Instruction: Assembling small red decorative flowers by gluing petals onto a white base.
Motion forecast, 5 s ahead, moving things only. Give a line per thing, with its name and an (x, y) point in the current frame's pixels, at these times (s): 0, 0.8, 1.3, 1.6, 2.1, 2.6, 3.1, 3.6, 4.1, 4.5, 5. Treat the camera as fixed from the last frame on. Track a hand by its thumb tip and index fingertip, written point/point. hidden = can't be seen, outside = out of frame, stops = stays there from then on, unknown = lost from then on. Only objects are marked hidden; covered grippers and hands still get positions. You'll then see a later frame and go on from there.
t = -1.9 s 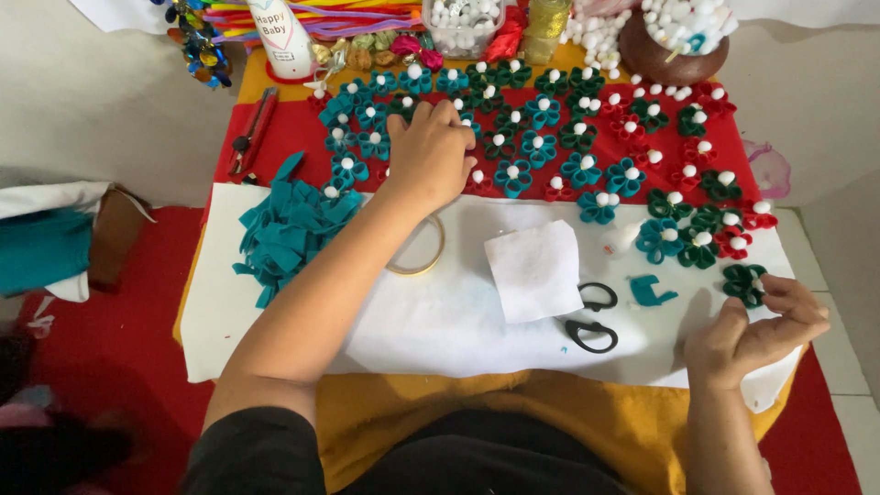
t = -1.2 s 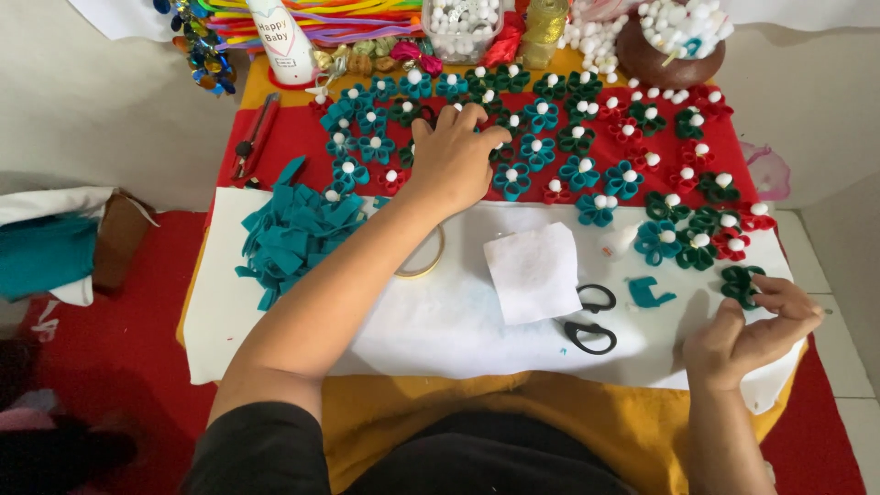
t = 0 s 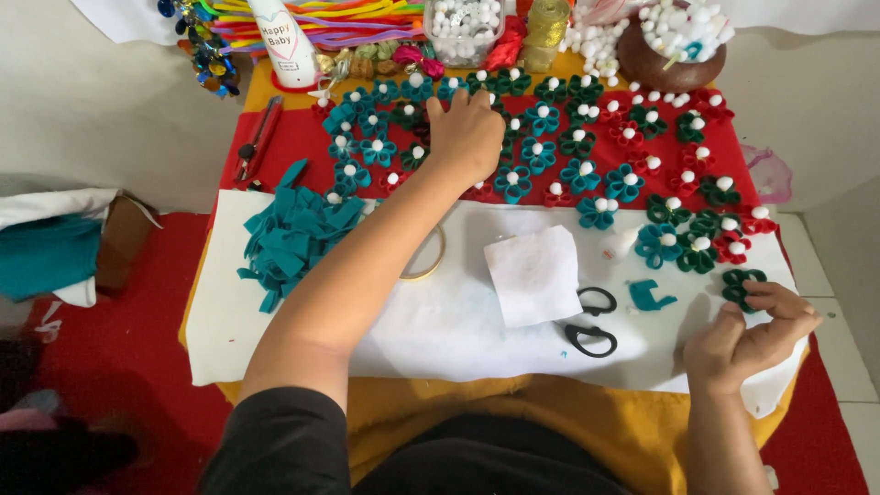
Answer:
dark green felt flower: (583, 114) (583, 114) (583, 114) (583, 114) (583, 114) (581, 104) (581, 89) (636, 81) (546, 249) (529, 254) (527, 258)
small white pom-pom: hidden hidden hidden hidden hidden hidden hidden (665, 80) (566, 261) (549, 263) (531, 266)
left hand: (480, 150)/(484, 157) (488, 418)/(494, 413) (471, 393)/(470, 397) (488, 383)/(484, 392) (492, 380)/(484, 390) (496, 381)/(487, 391) (493, 379)/(484, 389) (493, 375)/(487, 385) (488, 386)/(492, 391) (536, 299)/(521, 242) (537, 276)/(522, 262)
right hand: (738, 312)/(757, 308) (724, 297)/(732, 293) (767, 202)/(764, 204) (659, 111)/(658, 109) (587, 112)/(567, 96) (593, 103)/(578, 99) (594, 94)/(580, 84) (660, 108)/(653, 74) (567, 274)/(560, 253) (548, 263)/(535, 254) (544, 267)/(538, 251)

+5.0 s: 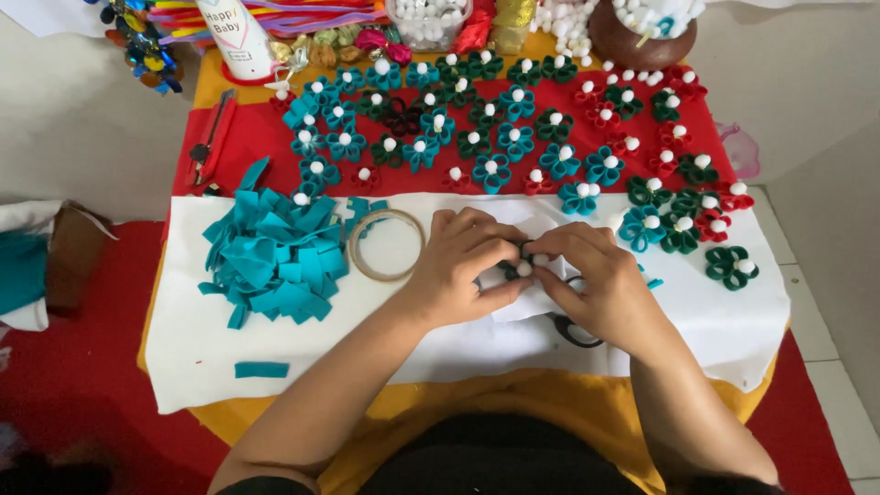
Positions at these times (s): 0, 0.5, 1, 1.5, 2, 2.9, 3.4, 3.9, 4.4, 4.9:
small white pom-pom: (524, 268) (523, 267) (525, 267) (523, 264) (531, 258) (529, 259) (543, 263) (604, 298) (633, 274) hidden
small white pom-pom: (540, 258) hidden hidden hidden hidden hidden hidden hidden (602, 265) hidden
left hand: (531, 278)/(514, 265) (527, 292)/(500, 257) (519, 281)/(505, 264) (514, 276)/(503, 268) (507, 270)/(498, 267) (531, 276)/(529, 243) (522, 264)/(525, 252) (525, 265)/(524, 248) (493, 261)/(489, 251) (498, 266)/(497, 255)
right hand: (537, 268)/(530, 252) (614, 263)/(612, 258) (544, 277)/(540, 254) (528, 269)/(524, 251) (541, 260)/(529, 248) (537, 261)/(527, 248) (543, 263)/(535, 255) (604, 293)/(596, 289) (650, 287)/(650, 285) (540, 267)/(546, 264)

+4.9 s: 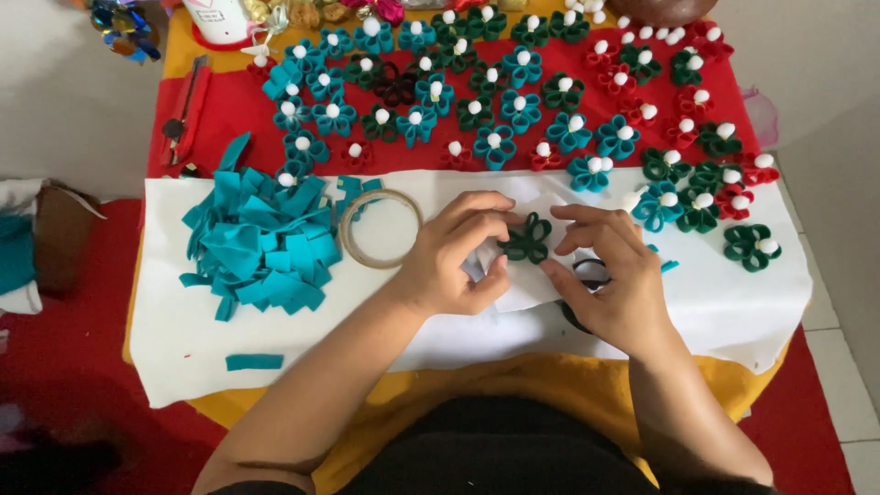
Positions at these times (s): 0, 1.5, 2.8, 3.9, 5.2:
left hand: (503, 254)/(503, 243) (511, 264)/(510, 240) (491, 264)/(521, 218) (505, 257)/(503, 245) (522, 263)/(521, 223)
right hand: (549, 254)/(556, 251) (531, 267)/(539, 216) (555, 261)/(563, 253) (540, 259)/(554, 245) (541, 270)/(555, 221)

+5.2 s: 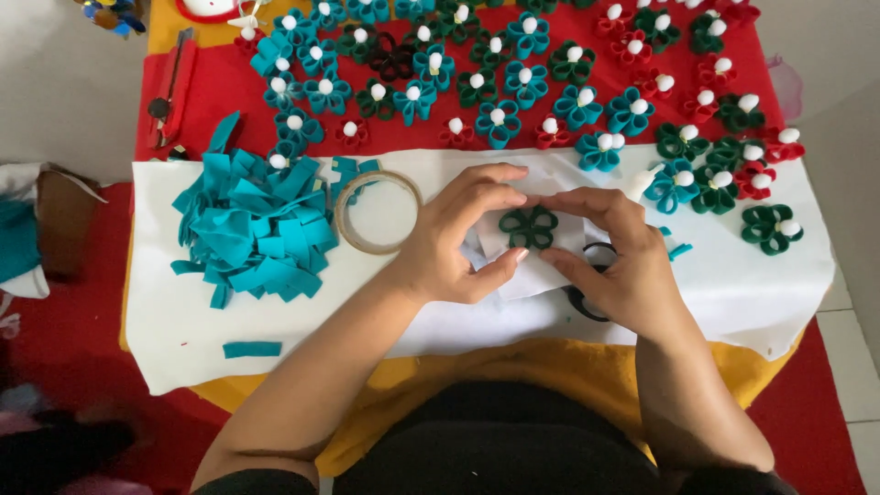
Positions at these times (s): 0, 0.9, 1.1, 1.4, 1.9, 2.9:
left hand: (524, 246)/(524, 203) (529, 249)/(523, 201) (532, 249)/(524, 200) (531, 248)/(522, 215) (534, 261)/(545, 228) (535, 239)/(542, 227)
right hand: (545, 253)/(560, 200) (553, 254)/(567, 246) (549, 254)/(552, 241) (553, 250)/(548, 246) (554, 245)/(549, 248) (561, 254)/(557, 264)

